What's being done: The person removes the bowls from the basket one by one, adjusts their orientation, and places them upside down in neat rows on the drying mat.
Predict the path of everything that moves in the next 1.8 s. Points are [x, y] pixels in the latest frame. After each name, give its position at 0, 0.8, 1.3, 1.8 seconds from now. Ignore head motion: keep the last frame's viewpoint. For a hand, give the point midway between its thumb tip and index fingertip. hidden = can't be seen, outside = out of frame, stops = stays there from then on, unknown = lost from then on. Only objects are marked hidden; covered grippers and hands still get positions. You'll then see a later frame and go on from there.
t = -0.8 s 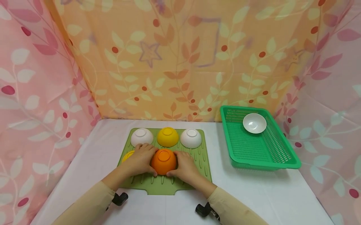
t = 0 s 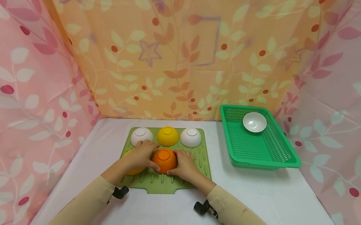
right hand: [169, 162] [170, 161] [189, 153] [239, 103]

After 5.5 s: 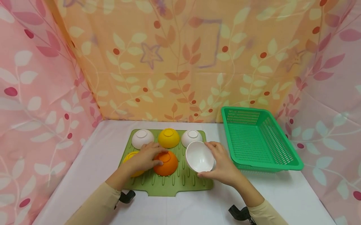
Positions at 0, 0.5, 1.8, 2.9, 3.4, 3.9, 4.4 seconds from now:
white bowl: [200, 157] [196, 160] [197, 159] [192, 162] [189, 159] stops
left hand: [165, 159] [164, 158] [171, 156] [182, 162] [179, 160] [180, 163] [182, 167]
right hand: [200, 159] [196, 163] [197, 162] [194, 166] [195, 162] [196, 157] [194, 160]

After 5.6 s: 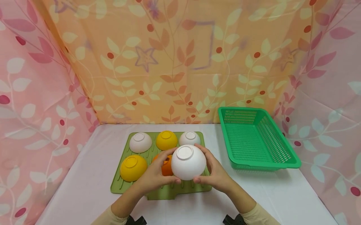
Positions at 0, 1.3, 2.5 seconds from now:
white bowl: [188, 162] [192, 154] [193, 161]
left hand: [179, 165] [184, 155] [185, 162]
right hand: [193, 162] [198, 156] [199, 163]

